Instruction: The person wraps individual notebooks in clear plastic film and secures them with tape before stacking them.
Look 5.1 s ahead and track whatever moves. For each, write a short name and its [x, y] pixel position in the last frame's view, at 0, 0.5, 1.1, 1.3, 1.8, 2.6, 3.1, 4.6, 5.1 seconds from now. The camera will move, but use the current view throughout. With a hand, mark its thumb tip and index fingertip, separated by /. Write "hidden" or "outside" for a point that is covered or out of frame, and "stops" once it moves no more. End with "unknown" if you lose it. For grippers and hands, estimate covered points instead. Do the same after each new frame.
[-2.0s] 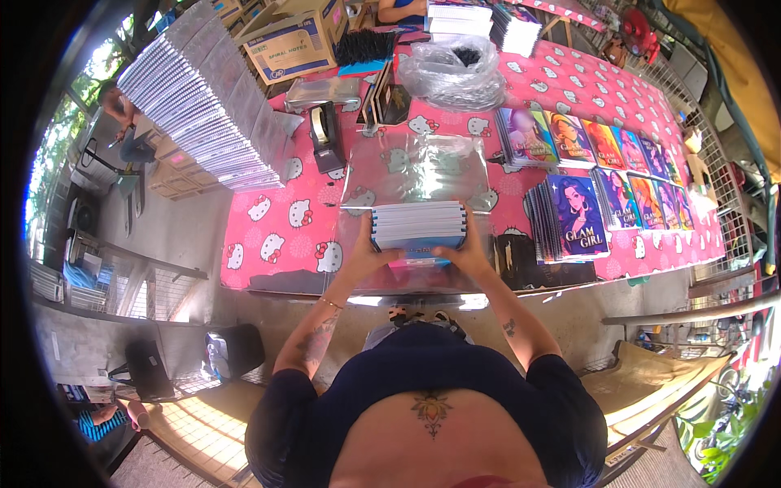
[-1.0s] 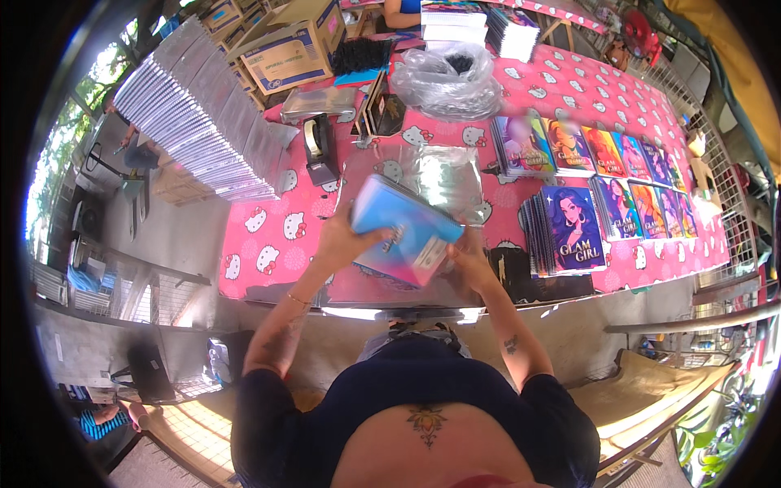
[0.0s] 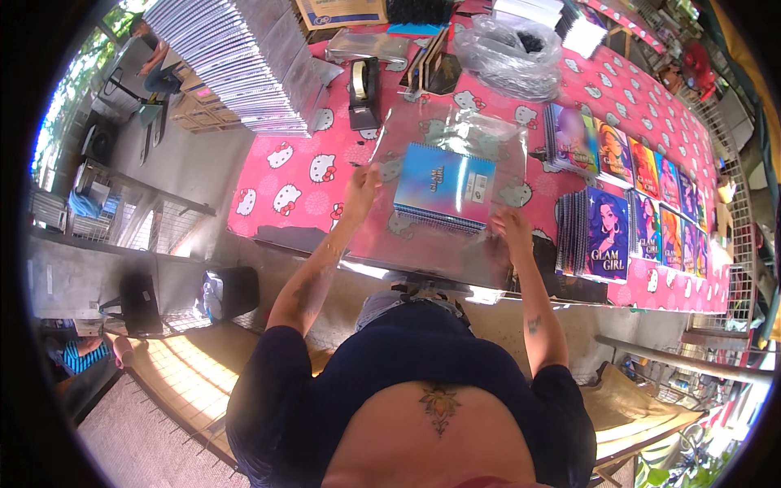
clear plastic wrapping sheet: [442, 195] [440, 194] [446, 198] [447, 189] [444, 183] [455, 169] [455, 168] [443, 185] [438, 178]
left hand: [377, 168]/[383, 170] [360, 246]/[363, 235] [387, 191]/[389, 175] [388, 171]/[389, 177] [390, 168]/[391, 174] [460, 127]/[457, 125] [455, 124]/[459, 119] [426, 207]/[421, 182] [362, 108]/[362, 107]
right hand: [494, 215]/[496, 215] [456, 266]/[456, 259] [481, 225]/[485, 212] [509, 201]/[504, 203] [506, 203]/[504, 205] [411, 230]/[424, 199] [411, 230]/[423, 200] [451, 223]/[457, 195] [450, 229]/[461, 199]

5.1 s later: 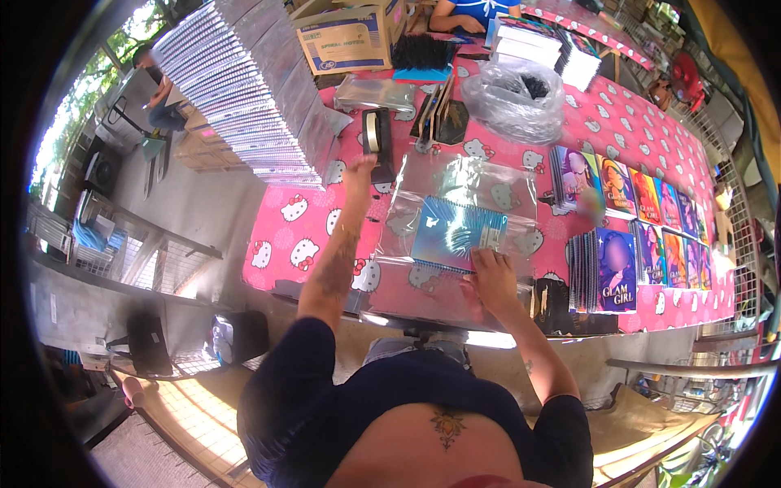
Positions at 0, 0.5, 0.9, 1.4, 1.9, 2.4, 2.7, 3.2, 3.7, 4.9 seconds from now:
stack of Glam Girl spiral notebooks: [459, 235] [458, 235] [450, 236] [457, 233] [449, 230] stops
clear plastic wrapping sheet: [456, 235] [463, 237] [460, 241] [467, 240] [459, 232] [446, 227] [446, 227] [460, 224] stops
left hand: [371, 161]/[371, 160] [431, 215]/[426, 221] [454, 249]/[432, 252] [438, 258]/[442, 246] [363, 169]/[359, 161] [366, 171]/[365, 168] [400, 201]/[408, 190] [443, 195]/[448, 192] [446, 188]/[424, 144] [440, 249]/[444, 194]
right hand: [466, 279]/[475, 250] [464, 278]/[471, 253] [459, 275]/[469, 248] [494, 178]/[483, 186] [468, 250]/[464, 214] [422, 237]/[422, 204] [416, 238]/[416, 201] [485, 251]/[489, 212] [484, 186]/[476, 172] [472, 227]/[465, 206]

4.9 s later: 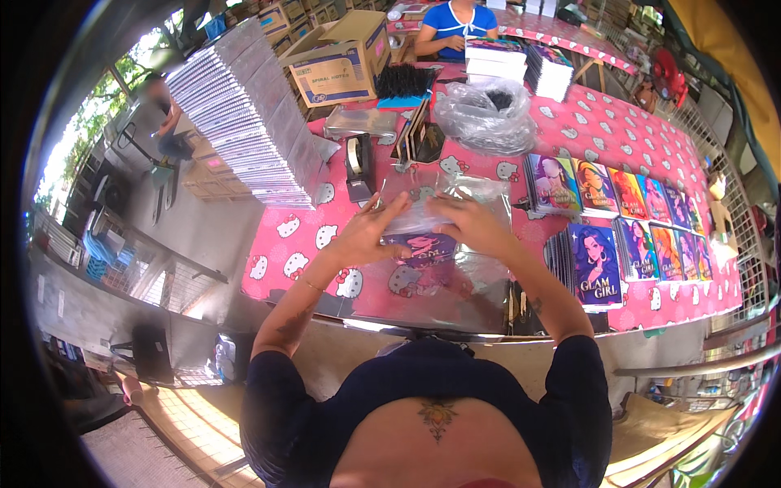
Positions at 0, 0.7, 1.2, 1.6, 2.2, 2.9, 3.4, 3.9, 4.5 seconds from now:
stack of Glam Girl spiral notebooks: [422, 234] [425, 234] [424, 231] [423, 231] [425, 233] [441, 236] [428, 226] [423, 227] [429, 231]
clear plastic wrapping sheet: [423, 226] [423, 224] [423, 223] [423, 224] [429, 227] [441, 224] [428, 219] [423, 220] [429, 217]
left hand: [407, 250]/[408, 200] [402, 201]/[399, 190] [358, 186]/[360, 189] [416, 197]/[409, 192] [436, 218]/[425, 197] [405, 199]/[401, 184] [354, 175]/[352, 181] [357, 201]/[355, 200] [395, 181]/[399, 176]
right hand: [437, 230]/[429, 210] [431, 208]/[431, 198] [434, 203]/[435, 197] [431, 204]/[433, 197] [381, 304]/[370, 295] [474, 209]/[475, 195] [403, 209]/[410, 193] [394, 206]/[401, 187] [455, 214]/[462, 191]

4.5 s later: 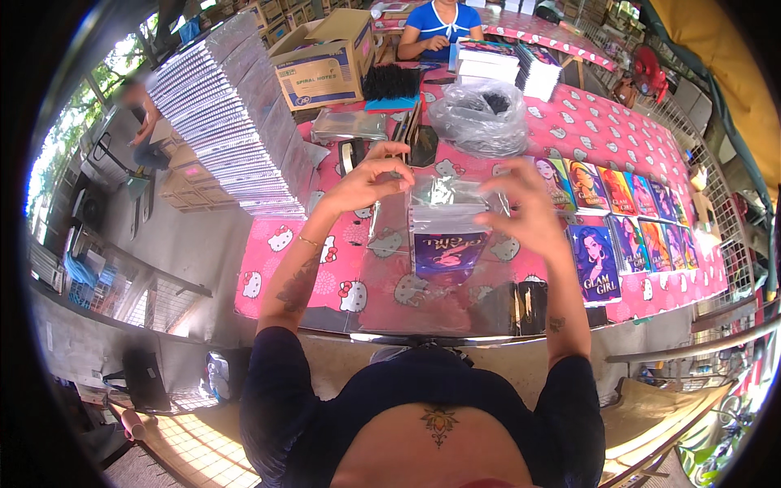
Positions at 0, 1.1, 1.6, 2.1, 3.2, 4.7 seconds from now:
stack of Glam Girl spiral notebooks: [449, 242] [465, 258] [462, 255] [454, 242] [454, 240] [272, 254]
clear plastic wrapping sheet: [449, 228] [464, 248] [462, 245] [454, 234] [454, 233] [275, 254]
left hand: [411, 190]/[415, 184] [443, 208]/[446, 192] [436, 231]/[440, 207] [449, 205]/[441, 207] [351, 202]/[352, 207] [261, 259]/[259, 265]
right hand: [476, 225]/[482, 202] [471, 223]/[463, 184] [460, 237]/[462, 218] [460, 219]/[457, 200] [461, 210]/[470, 198] [596, 237]/[611, 223]

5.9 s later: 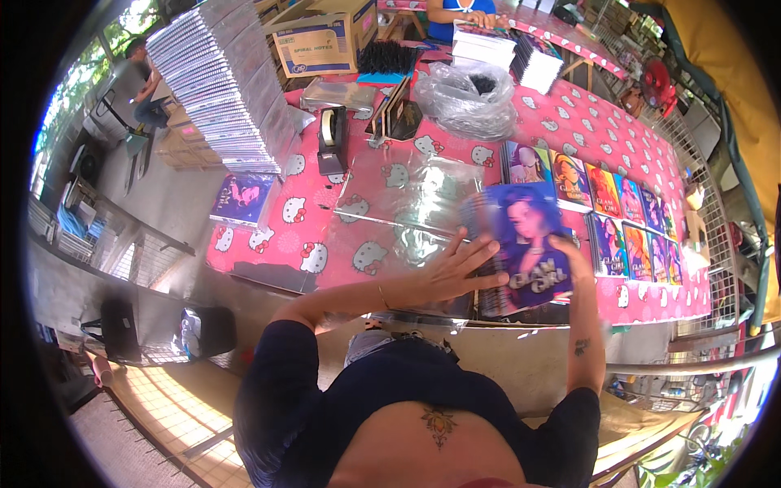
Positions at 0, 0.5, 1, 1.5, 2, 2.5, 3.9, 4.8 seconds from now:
stack of Glam Girl spiral notebooks: [526, 246] [410, 238] [410, 238] [423, 238] [405, 227] [407, 225] stops
left hand: [471, 278]/[504, 269] [391, 258]/[383, 221] [388, 245]/[375, 189] [422, 262]/[418, 208] [391, 225]/[373, 202] [392, 212]/[369, 218] [355, 218]/[353, 216] [412, 167]/[413, 166]
right hand: [551, 238]/[542, 230] [421, 255]/[446, 216] [416, 260]/[444, 219] [415, 257]/[437, 224] [438, 244]/[452, 220] [439, 227]/[441, 230] [447, 249]/[446, 250] [376, 267]/[382, 238]

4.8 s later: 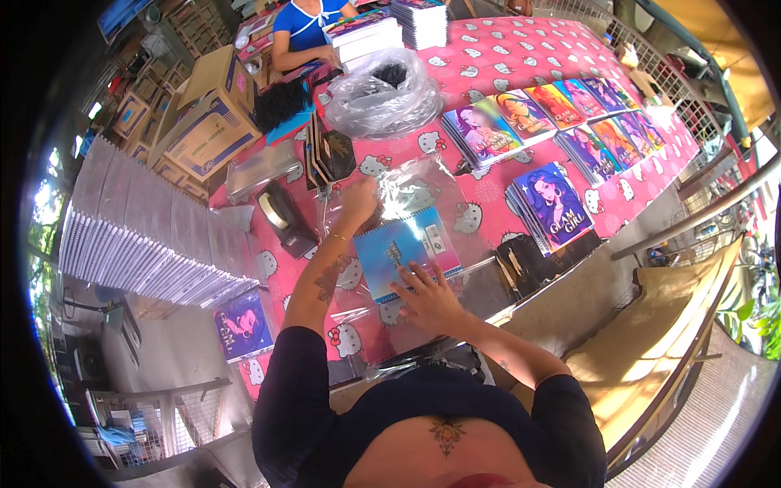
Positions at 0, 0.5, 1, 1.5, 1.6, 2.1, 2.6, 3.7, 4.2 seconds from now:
clear plastic wrapping sheet: [403, 243] [405, 249] [417, 268] [413, 274] [410, 274] [398, 271] [388, 269] [415, 273] [405, 259]
left hand: [372, 194]/[372, 192] [376, 195]/[378, 190] [403, 259]/[405, 252] [411, 264]/[410, 249] [407, 265]/[407, 248] [408, 283]/[394, 264] [289, 234]/[292, 232] [422, 281]/[404, 271] [352, 266]/[346, 245]
right hand: [405, 313]/[394, 285] [406, 312]/[392, 285] [402, 314]/[393, 283] [403, 238]/[398, 221] [406, 231]/[395, 208] [430, 284]/[421, 259] [435, 285]/[426, 259] [403, 256]/[400, 232] [416, 176]/[414, 190]

